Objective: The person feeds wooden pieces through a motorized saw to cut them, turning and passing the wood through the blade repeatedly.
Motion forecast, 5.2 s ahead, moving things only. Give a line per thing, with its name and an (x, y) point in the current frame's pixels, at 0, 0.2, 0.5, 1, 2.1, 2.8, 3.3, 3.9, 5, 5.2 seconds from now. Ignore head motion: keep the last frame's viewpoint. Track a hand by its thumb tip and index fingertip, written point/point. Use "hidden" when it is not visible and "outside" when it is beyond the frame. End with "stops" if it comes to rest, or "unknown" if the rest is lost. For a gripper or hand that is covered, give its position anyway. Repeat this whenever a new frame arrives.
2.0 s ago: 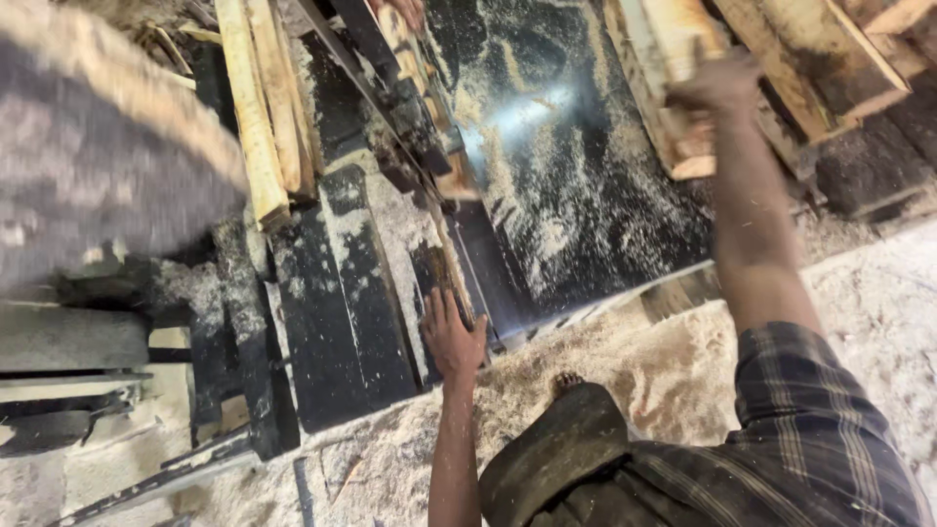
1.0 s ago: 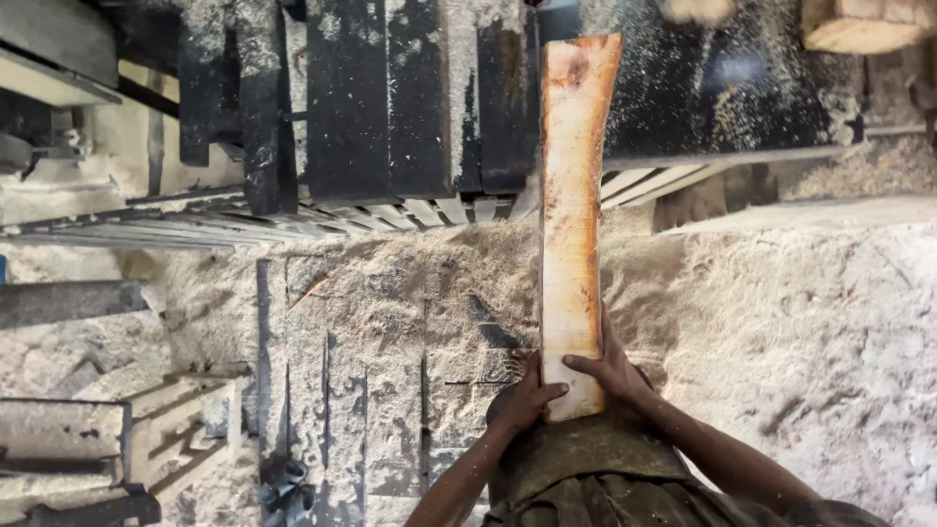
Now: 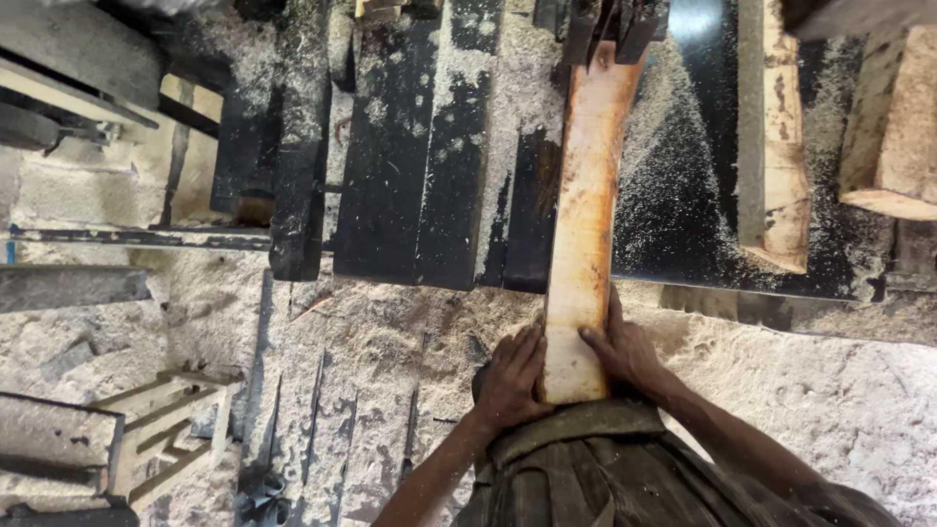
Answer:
pale plank with orange streak: (587, 227) (592, 213) (609, 198) (634, 117) hidden (776, 151) (776, 151) (776, 151) (622, 326) (587, 332)
narrow plank with dark bark marks: (773, 139) (773, 139) (773, 139) (773, 139) (592, 323) (549, 262) (575, 204) (597, 144) hidden hidden
left hand: (557, 408)/(541, 338) (561, 382)/(548, 310) (570, 337)/(560, 260) (602, 215)/(587, 135) (573, 492)/(572, 424) (543, 448)/(524, 393) (557, 365)/(547, 321) (581, 241)/(566, 210) (616, 449)/(591, 371) (569, 469)/(553, 408)
right hand: (581, 331)/(615, 283) (592, 291)/(623, 251) (616, 235)/(636, 202) (651, 101)/(662, 86) (554, 434)/(617, 369) (524, 390)/(585, 322) (588, 368)/(596, 289) (603, 251)/(610, 155) (596, 346)/(659, 299) (556, 394)/(621, 339)

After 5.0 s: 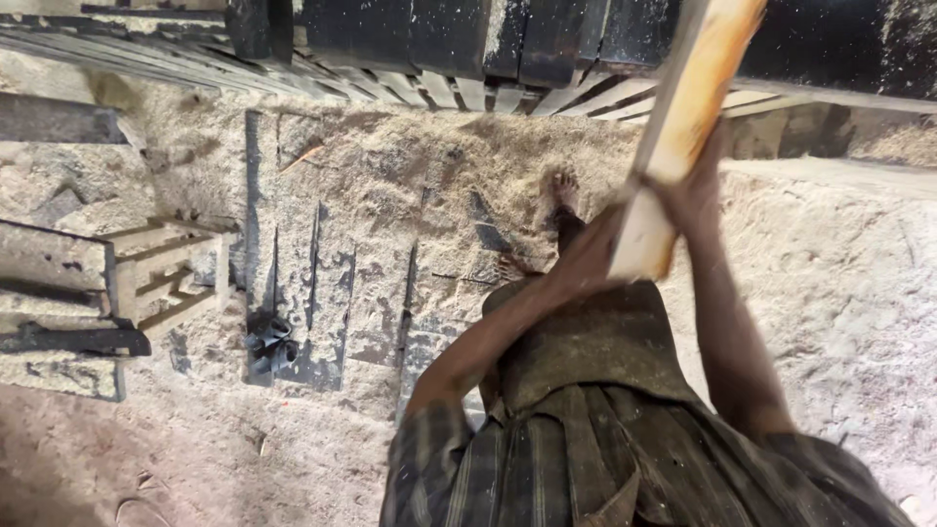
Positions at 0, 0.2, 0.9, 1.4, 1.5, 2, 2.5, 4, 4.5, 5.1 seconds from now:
pale plank with orange streak: (684, 132) (641, 139) (613, 49) (612, 9) outside outside outside outside stops
left hand: (643, 281)/(628, 197) (587, 303)/(579, 239) (556, 243)/(547, 174) (578, 173)/(562, 106) (575, 174)/(558, 121) (597, 103)/(585, 47) outside (593, 186)/(573, 156) (610, 174)/(570, 117) (626, 113)/(598, 42)
right hand: (636, 172)/(723, 114) (584, 224)/(670, 161) (555, 129)/(641, 58) (574, 65)/outside (574, 93)/(638, 27) (595, 39)/outside outside (553, 102)/(628, 31) (583, 114)/(627, 70) (615, 47)/outside

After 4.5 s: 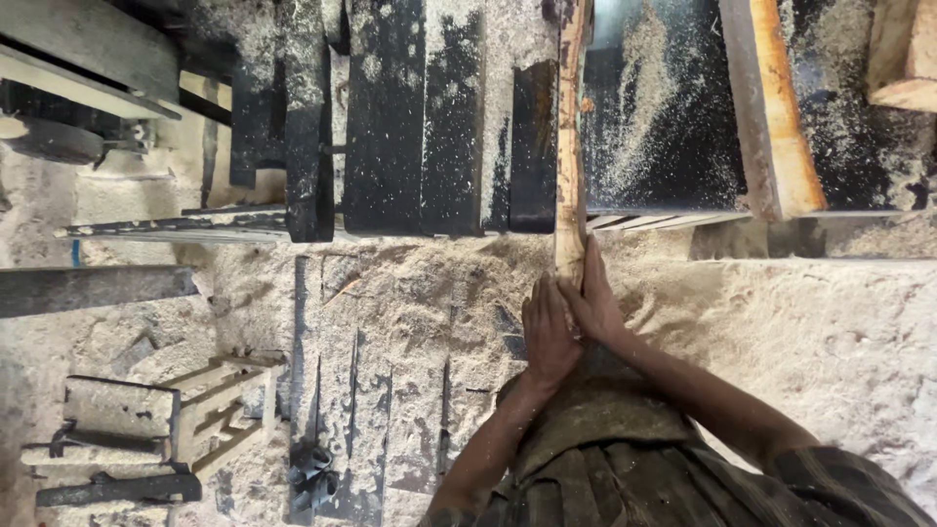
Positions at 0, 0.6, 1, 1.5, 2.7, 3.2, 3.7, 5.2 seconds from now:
pale plank with orange streak: (770, 105) (770, 105) (770, 105) (746, 62) (772, 165) (646, 210) (572, 212) (585, 88)
narrow plank with dark bark marks: (571, 149) (586, 96) (585, 57) (575, 61) hidden hidden hidden hidden
left hand: (597, 321)/(552, 278) (603, 266)/(565, 217) (617, 191)/(566, 126) (515, 219)/(498, 182) (353, 193)/(336, 178) (640, 359)/(622, 318) (574, 373)/(563, 342) (585, 208)/(569, 177)
right hand: (562, 274)/(595, 233) (580, 219)/(596, 181) (577, 124)/(608, 85) (694, 126)/(765, 63) (746, 153)/(781, 102) (613, 284)/(671, 233) (544, 315)/(590, 243) (574, 175)/(604, 132)

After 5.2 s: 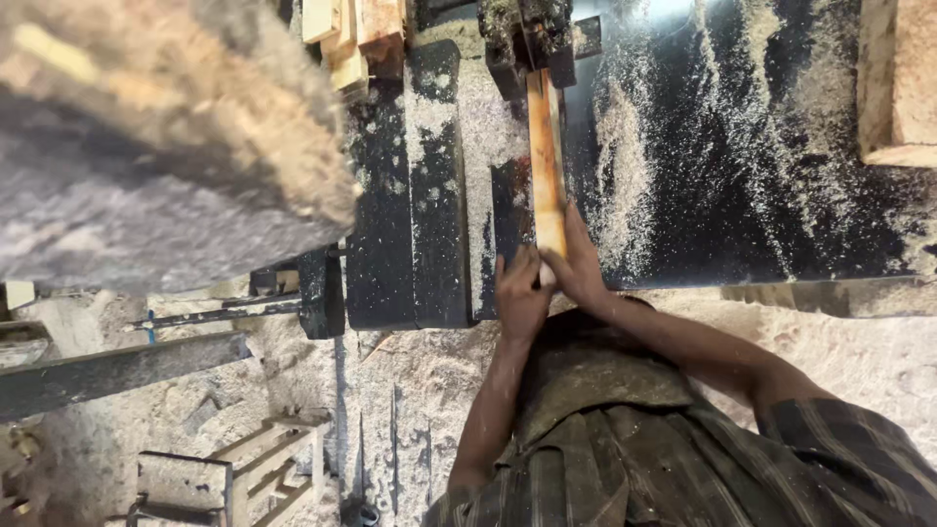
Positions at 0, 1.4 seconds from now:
thick tan wood block: (899, 81) (629, 296)
left hand: (559, 277)/(539, 248) (599, 384)/(595, 359)
right hand: (544, 248)/(570, 203) (606, 439)/(651, 358)

